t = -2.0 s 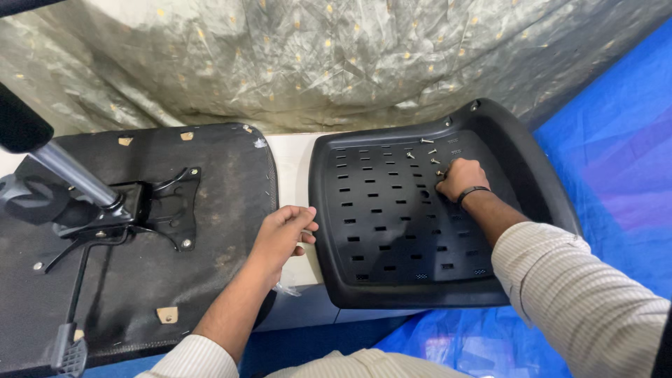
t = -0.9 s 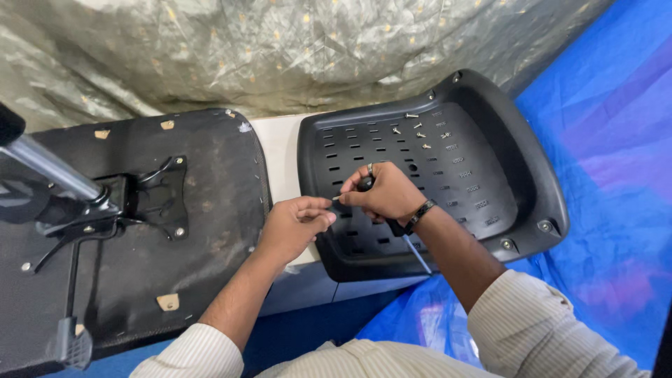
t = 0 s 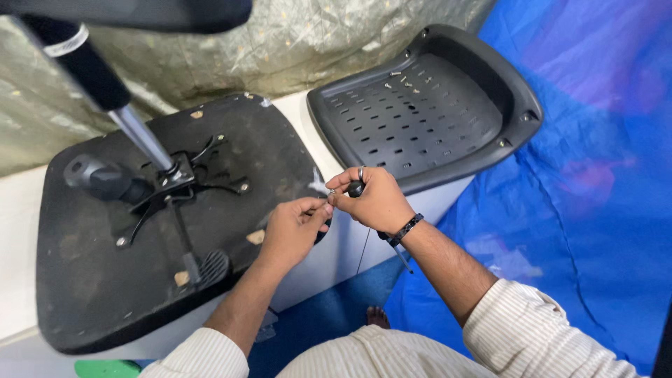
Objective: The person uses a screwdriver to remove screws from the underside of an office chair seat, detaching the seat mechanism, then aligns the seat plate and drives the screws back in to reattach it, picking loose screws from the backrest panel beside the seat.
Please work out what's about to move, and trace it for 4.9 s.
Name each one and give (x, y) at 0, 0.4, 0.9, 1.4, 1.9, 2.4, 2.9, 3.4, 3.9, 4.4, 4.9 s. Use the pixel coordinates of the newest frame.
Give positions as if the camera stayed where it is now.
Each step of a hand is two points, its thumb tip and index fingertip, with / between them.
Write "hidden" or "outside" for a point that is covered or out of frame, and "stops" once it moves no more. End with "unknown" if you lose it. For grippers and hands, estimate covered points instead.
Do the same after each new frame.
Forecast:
black-handled screwdriver: (380, 226) (363, 284) (379, 256) (356, 239) (364, 229) (361, 176) (334, 165) (326, 172) (318, 175) (318, 174) (306, 174)
small silver screw: (330, 196) (310, 249) (334, 221) (322, 222) (320, 215) (321, 219) (323, 222) (321, 223) (311, 229) stops
left hand: (331, 209)/(332, 207) (287, 275)/(280, 257) (313, 267)/(304, 241) (325, 234)/(319, 219) (326, 226)/(316, 218) (327, 225)/(321, 214) (322, 227)/(321, 220) (322, 226)/(320, 219) (335, 191)/(317, 182) (322, 189)/(324, 180) (316, 180)/(311, 173)
right hand: (333, 198)/(334, 191) (316, 242)/(320, 236) (339, 216)/(343, 210) (327, 219)/(326, 214) (322, 217)/(330, 216) (345, 162)/(342, 146) (327, 139)/(331, 116) (314, 151)/(319, 128) (304, 155)/(309, 141) (293, 178)/(301, 140) (299, 181)/(297, 143)

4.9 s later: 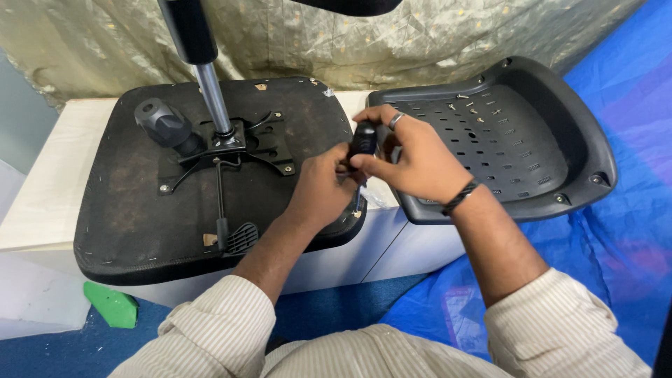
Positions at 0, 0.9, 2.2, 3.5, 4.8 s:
black-handled screwdriver: (361, 160) (367, 163) (370, 164) stops
left hand: (368, 168)/(364, 160) (363, 200)/(364, 198) (370, 202)/(362, 203) (389, 176)/(377, 162) (381, 176)/(377, 167)
right hand: (355, 164)/(362, 127) (347, 155)/(353, 126) (350, 141)/(391, 135) (375, 150)/(391, 140) (363, 149)/(395, 132)

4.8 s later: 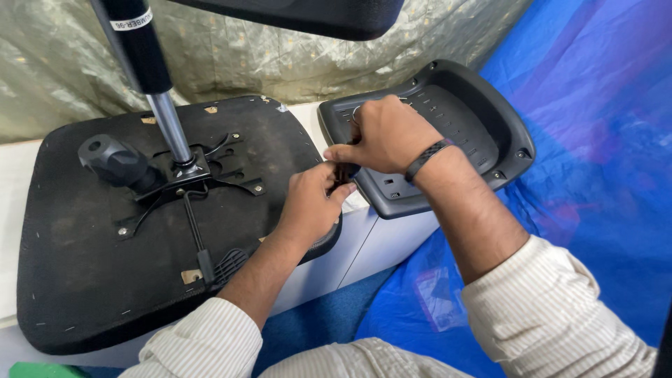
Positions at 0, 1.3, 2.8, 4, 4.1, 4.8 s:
left hand: (354, 184)/(348, 176) (355, 188)/(345, 176) (349, 186)/(337, 180) (354, 196)/(345, 185) (355, 196)/(345, 188) (340, 206)/(340, 199)
right hand: (333, 161)/(360, 140) (342, 162)/(350, 153) (342, 164)/(335, 145) (328, 166)/(346, 135) (333, 173)/(329, 146) (342, 162)/(343, 147)

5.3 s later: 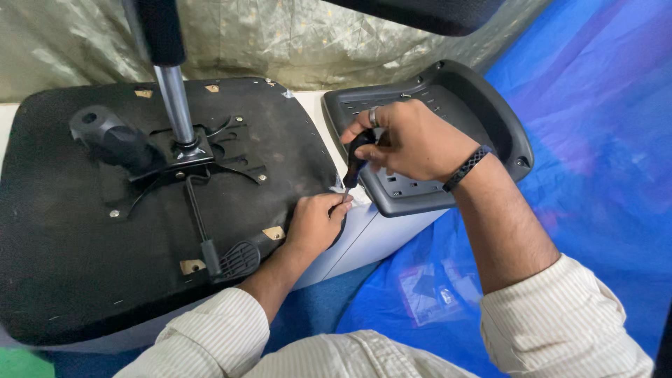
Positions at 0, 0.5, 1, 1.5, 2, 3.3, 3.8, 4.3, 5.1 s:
black-handled screwdriver: (354, 168) (358, 164) (370, 170) (359, 170) (423, 136) (438, 115) (417, 110) (419, 160) (402, 259)
small silver screw: (342, 205) (345, 205) (347, 205) (339, 207) hidden hidden hidden hidden (333, 224)
small silver screw: (428, 116) (428, 116) (428, 116) (428, 116) (428, 116) (428, 116) (416, 110) (414, 153) (324, 260)
left hand: (350, 202)/(350, 197) (351, 204)/(349, 199) (351, 208)/(348, 201) (345, 208)/(344, 200) (335, 222)/(335, 211) (334, 187)/(331, 184) (333, 190)/(328, 188) (394, 186)/(383, 157) (321, 264)/(326, 246)
right hand: (357, 158)/(352, 137) (347, 138)/(354, 124) (362, 138)/(390, 143) (346, 147)/(378, 151) (422, 112)/(432, 117) (428, 123)/(431, 124) (406, 118)/(412, 120) (399, 163)/(402, 161) (348, 224)/(365, 232)

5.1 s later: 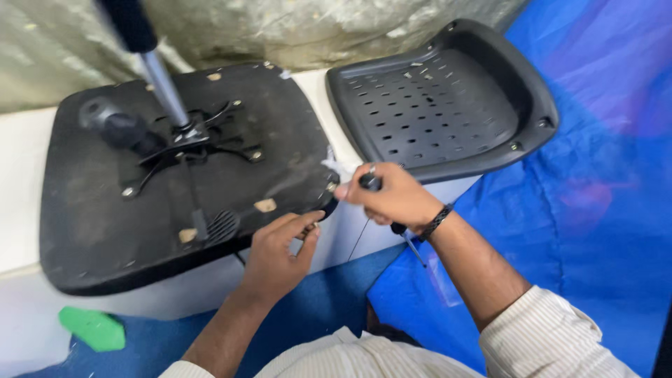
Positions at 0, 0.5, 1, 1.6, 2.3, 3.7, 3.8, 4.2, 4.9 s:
black-handled screwdriver: (395, 223) (380, 189) (381, 160) (375, 159) (348, 150) (259, 168) (255, 175) (254, 176) (237, 181)
small silver screw: (314, 225) (242, 229) (263, 212) (266, 213) stops
left hand: (316, 230)/(321, 214) (251, 233)/(240, 219) (260, 212)/(258, 205) (266, 215)/(266, 208) (265, 180)/(262, 178) (278, 216)/(267, 214) stops
right hand: (339, 191)/(358, 198) (392, 152)/(400, 137) (391, 124)/(410, 106) (377, 125)/(394, 107) (346, 123)/(359, 99) (255, 149)/(253, 108) (249, 153)/(252, 108) (241, 141)/(235, 108) (219, 160)/(204, 119)

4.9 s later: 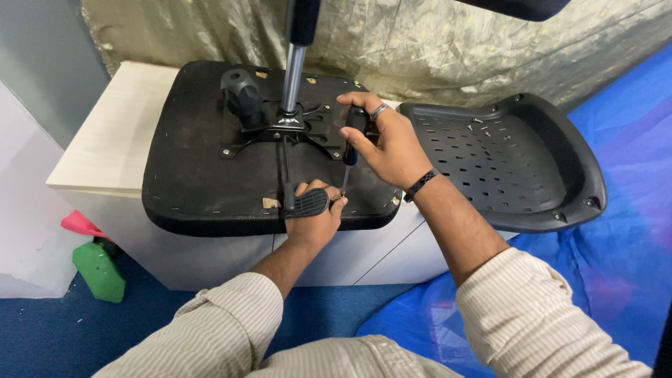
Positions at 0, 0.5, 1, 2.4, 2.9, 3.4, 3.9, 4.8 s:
black-handled screwdriver: (351, 153) (355, 149) (366, 153) (361, 145) (363, 147) (368, 146) (371, 145) (365, 145)
left hand: (346, 202)/(340, 200) (347, 202)/(340, 198) (381, 237)/(373, 202) (365, 163)/(361, 149) (368, 166)/(359, 155) (373, 162)/(367, 130) (373, 162)/(371, 133) (365, 160)/(359, 127)
right hand: (346, 134)/(346, 102) (355, 125)/(359, 94) (359, 106)/(382, 111) (370, 125)/(375, 92) (374, 131)/(376, 105) (374, 136)/(379, 110) (368, 137)/(375, 106) (367, 136)/(384, 103)

